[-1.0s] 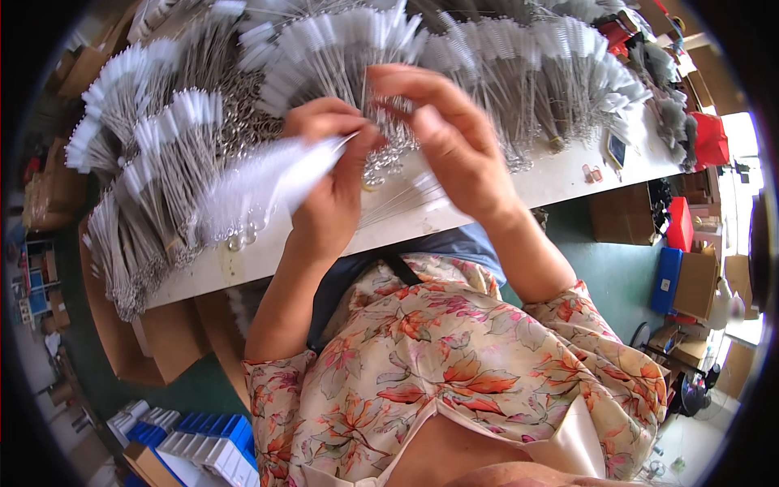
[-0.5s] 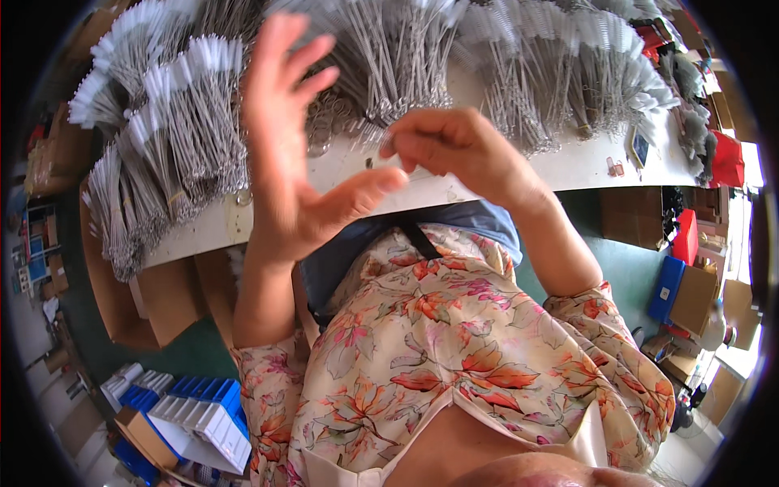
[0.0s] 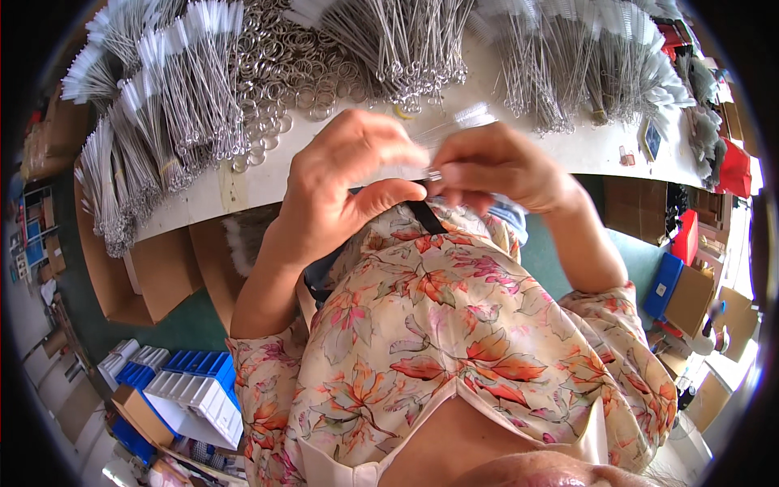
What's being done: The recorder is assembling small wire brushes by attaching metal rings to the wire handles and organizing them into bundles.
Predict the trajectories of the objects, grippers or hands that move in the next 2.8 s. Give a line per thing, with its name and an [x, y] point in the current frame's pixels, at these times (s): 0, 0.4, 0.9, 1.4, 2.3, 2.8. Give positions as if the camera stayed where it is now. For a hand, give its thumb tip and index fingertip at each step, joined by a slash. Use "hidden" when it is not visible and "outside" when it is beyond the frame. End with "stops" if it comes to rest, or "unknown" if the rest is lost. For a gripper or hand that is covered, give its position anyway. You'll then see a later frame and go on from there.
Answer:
small bunch of wire brushes: [444, 125] [417, 140] [370, 153] [363, 118] [331, 152] [248, 278]
small set of white-tipped wire brushes: [475, 195] [515, 169] [363, 182] [360, 118] [326, 164] [240, 305]
metal key ring: hidden hidden [340, 159] [350, 93] [303, 155] [191, 293]
left hand: [424, 192]/[415, 155] [338, 156]/[329, 160] [322, 155]/[337, 136] [325, 111]/[314, 61] [285, 142]/[295, 123] [151, 282]/[165, 253]
right hand: [445, 175]/[438, 190] [447, 165]/[442, 159] [377, 183]/[366, 179] [373, 92]/[363, 89] [342, 141]/[326, 131] [232, 276]/[226, 260]

